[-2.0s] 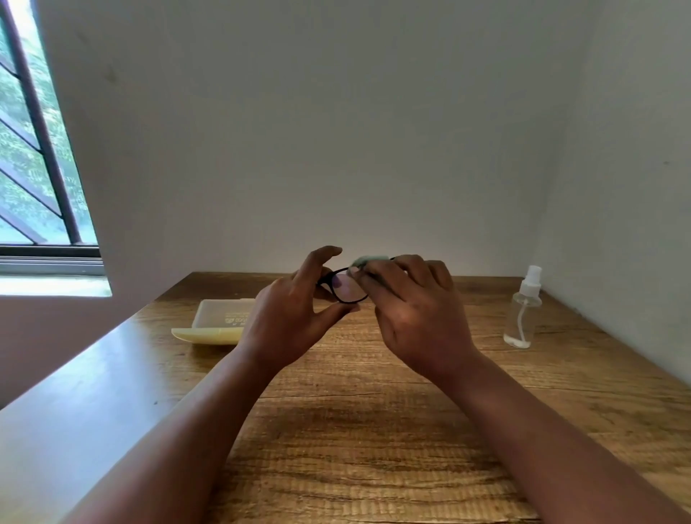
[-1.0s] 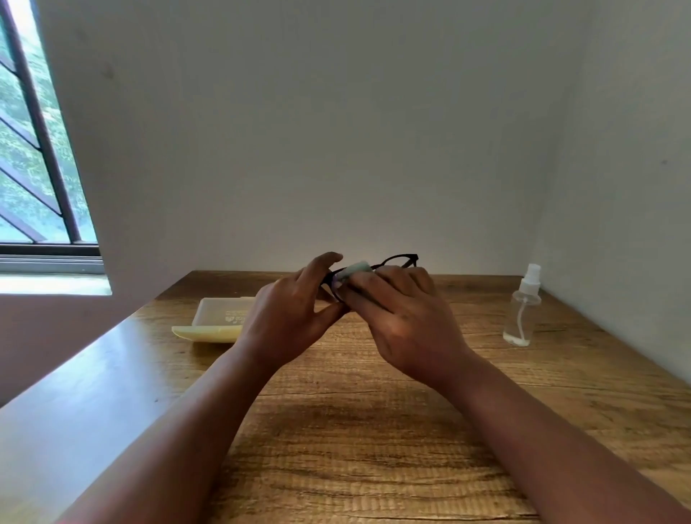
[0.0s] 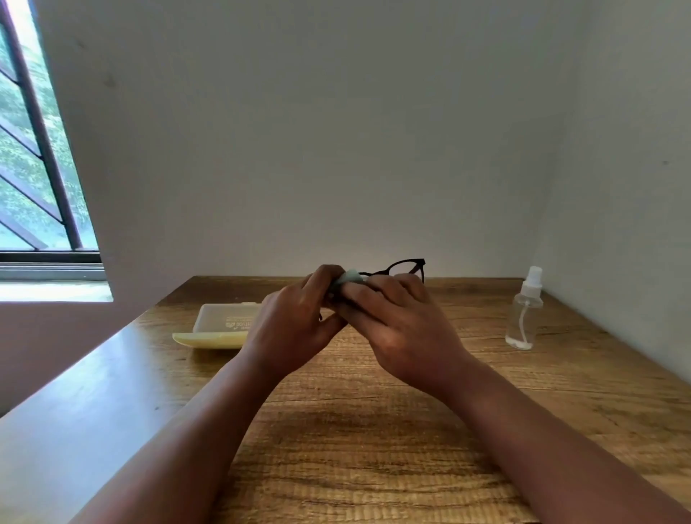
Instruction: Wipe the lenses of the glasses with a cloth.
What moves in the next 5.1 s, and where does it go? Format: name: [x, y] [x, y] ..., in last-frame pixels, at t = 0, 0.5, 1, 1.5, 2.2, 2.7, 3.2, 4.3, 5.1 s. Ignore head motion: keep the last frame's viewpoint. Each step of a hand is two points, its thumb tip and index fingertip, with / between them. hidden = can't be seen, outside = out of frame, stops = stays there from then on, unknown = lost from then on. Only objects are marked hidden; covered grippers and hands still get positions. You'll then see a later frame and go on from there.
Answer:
black-framed glasses: [379, 272] [380, 267] [387, 266] [373, 269] [368, 276] [374, 269] [354, 300] [382, 271] [374, 269]
grey-green cleaning cloth: [349, 279] [362, 269] [368, 267] [370, 273] [357, 286] [365, 305] [360, 286] [339, 296] [413, 274]
left hand: [355, 305]/[343, 270] [359, 302]/[339, 270] [363, 304]/[343, 270] [364, 303]/[338, 244] [367, 308]/[346, 262] [359, 303]/[337, 268] [365, 309]/[344, 279] [357, 305]/[337, 273] [356, 308]/[333, 272]
right hand: [361, 307]/[335, 288] [374, 299]/[350, 276] [379, 300]/[357, 273] [378, 299]/[358, 279] [376, 301]/[358, 281] [372, 311]/[362, 291] [368, 291]/[362, 283] [353, 308]/[337, 296] [427, 279]/[417, 271]

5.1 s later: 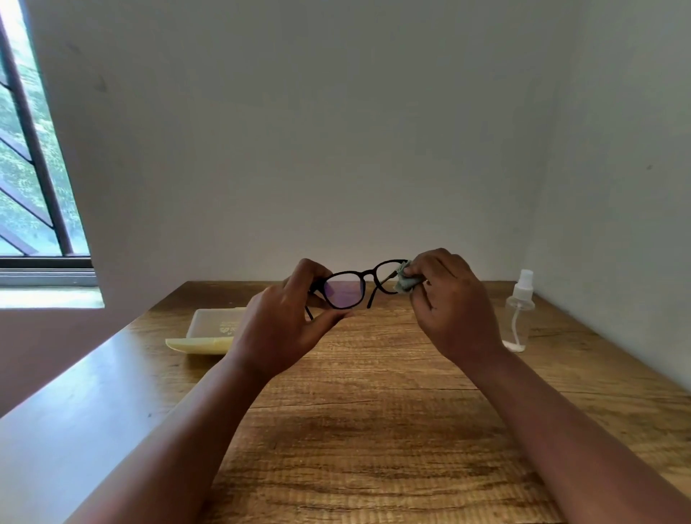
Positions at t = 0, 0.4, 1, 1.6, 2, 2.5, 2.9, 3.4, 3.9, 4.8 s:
black-framed glasses: [368, 272] [353, 287] [356, 276] [371, 274] [370, 272] [372, 275] [362, 274] [386, 270] [400, 269] [358, 257]
grey-green cleaning cloth: [407, 278] [367, 279] [357, 287] [397, 289] [401, 286] [393, 279] [352, 304] [337, 301] [339, 296] [399, 300]
left hand: [350, 311]/[328, 276] [361, 312]/[335, 282] [352, 309]/[326, 277] [352, 313]/[329, 279] [350, 313]/[329, 277] [355, 313]/[331, 278] [352, 306]/[331, 276] [353, 307]/[335, 277] [359, 312]/[335, 265] [343, 297]/[328, 258]
right hand: [421, 282]/[411, 275] [374, 285]/[368, 270] [373, 292]/[358, 291] [405, 291]/[394, 284] [411, 290]/[400, 282] [403, 281]/[393, 268] [364, 309]/[350, 295] [354, 312]/[338, 302] [350, 304]/[338, 293] [398, 302]/[389, 294]

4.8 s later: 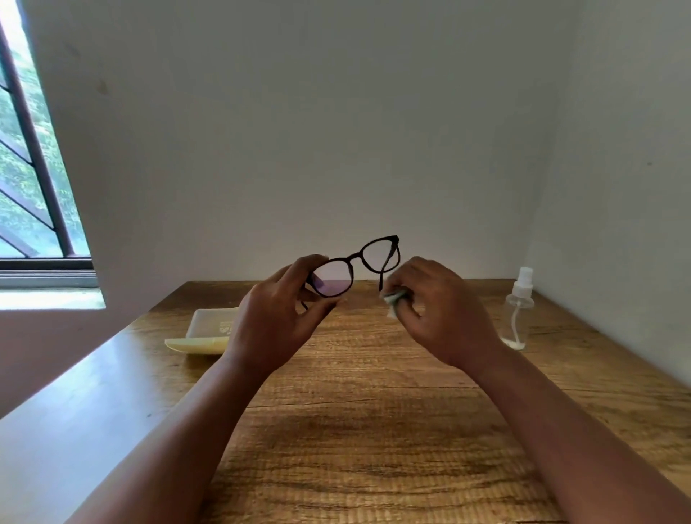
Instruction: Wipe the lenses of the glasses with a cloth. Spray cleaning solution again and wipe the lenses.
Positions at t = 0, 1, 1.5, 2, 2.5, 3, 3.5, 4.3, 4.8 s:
black-framed glasses: [355, 256] [328, 250] [368, 275] [397, 286] [379, 286] [370, 281] [361, 271] [347, 262] [337, 255]
grey-green cleaning cloth: [396, 299] [416, 332] [427, 350] stops
clear spray bottle: [518, 312] [518, 312] [518, 312] [518, 312] [518, 312] [518, 312] [518, 312] [466, 307] [436, 304]
left hand: [341, 297]/[326, 258] [362, 293]/[345, 277] [389, 327]/[357, 282] [387, 344]/[357, 278] [371, 330]/[348, 293] [353, 323]/[337, 284] [343, 308]/[331, 266] [332, 300]/[316, 259] [332, 291]/[309, 256]
right hand: [397, 301]/[387, 293] [382, 272]/[358, 292] [415, 272]/[395, 289] [459, 242]/[456, 255] [439, 246]/[438, 258] [436, 250]/[434, 264] [421, 277]/[423, 254] [497, 330]/[519, 248] [421, 306]/[431, 248]

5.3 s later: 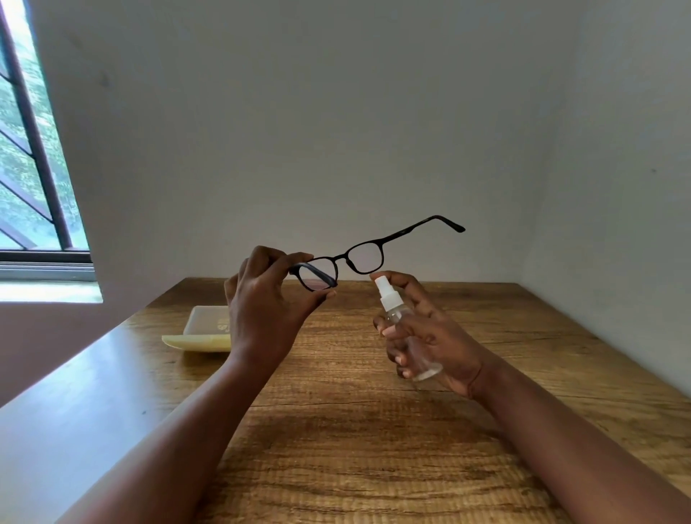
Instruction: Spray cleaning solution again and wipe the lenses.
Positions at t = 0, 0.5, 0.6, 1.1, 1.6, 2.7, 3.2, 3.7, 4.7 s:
black-framed glasses: [340, 256] [352, 267] [353, 269] [354, 275] [352, 271] [348, 268] [349, 268] [355, 276] [352, 280]
grey-green cleaning cloth: [428, 353] [428, 353] [428, 353] [428, 353] [428, 353] [428, 353] [418, 353] [361, 296] [359, 296]
clear spray bottle: [407, 331] [382, 308] [375, 305] [366, 285] hidden [492, 302] [495, 317] stops
left hand: [333, 292]/[311, 257] [341, 302]/[320, 265] [341, 304]/[320, 267] [348, 309]/[329, 271] [344, 307]/[323, 272] [339, 305]/[319, 269] [339, 305]/[320, 268] [345, 308]/[328, 273] [354, 303]/[338, 271]
right hand: [379, 335]/[373, 277] [375, 320]/[358, 270] [374, 321]/[357, 269] [376, 313]/[363, 263] [422, 303]/[407, 251] [470, 309]/[502, 256] [401, 366]/[402, 350] [364, 297]/[361, 285] [359, 295]/[360, 285]

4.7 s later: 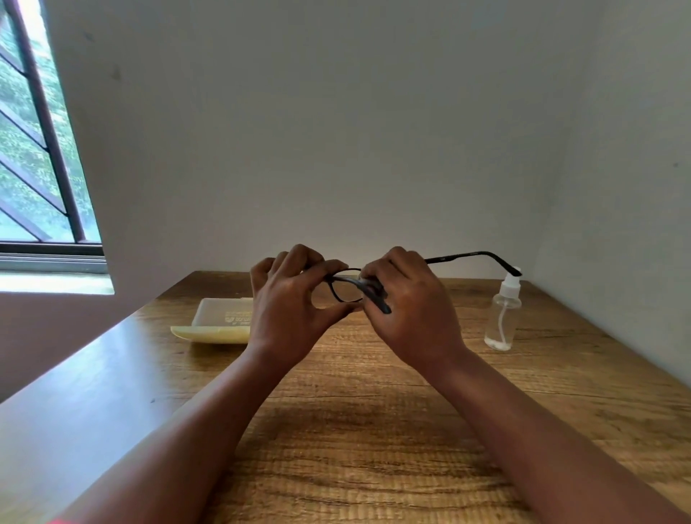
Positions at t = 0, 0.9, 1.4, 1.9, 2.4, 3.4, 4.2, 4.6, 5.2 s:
black-framed glasses: [360, 273] [361, 276] [363, 271] [382, 263] [365, 263] [374, 266] [371, 265] stops
grey-green cleaning cloth: [367, 287] [349, 297] [379, 264] [340, 285] [380, 306] [412, 278] [401, 277] [400, 278] [403, 294]
right hand: [367, 288]/[367, 279] [354, 303]/[349, 291] [389, 260]/[389, 246] [353, 297]/[340, 278] [394, 305]/[371, 298] [418, 282]/[409, 279] [410, 285]/[402, 277] [391, 284]/[395, 273] [400, 300]/[399, 283]

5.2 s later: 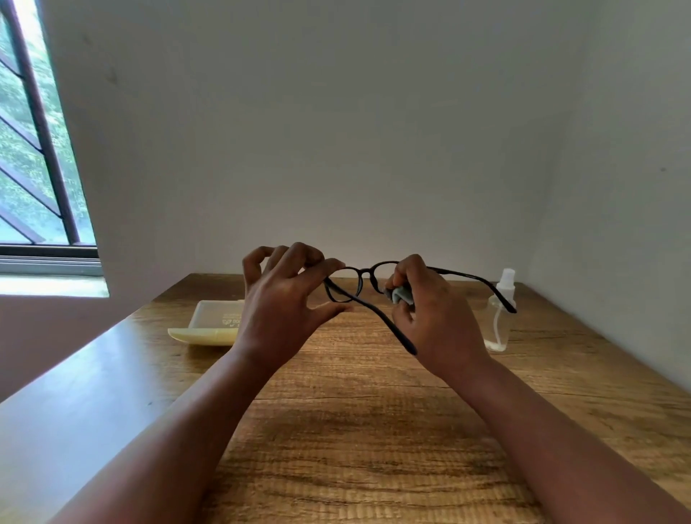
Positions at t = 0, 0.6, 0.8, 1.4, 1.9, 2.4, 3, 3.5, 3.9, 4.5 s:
grey-green cleaning cloth: [401, 295] [337, 299] [358, 278] [352, 280] [402, 270] [393, 282] [396, 287] [399, 290] [401, 286] [340, 302]
right hand: [398, 301]/[396, 284] [358, 310]/[340, 286] [375, 294]/[361, 275] [364, 298]/[351, 276] [410, 284]/[405, 271] [405, 294]/[395, 281] [408, 301]/[401, 292] [403, 294]/[402, 291] [404, 290]/[401, 285] [355, 304]/[343, 293]

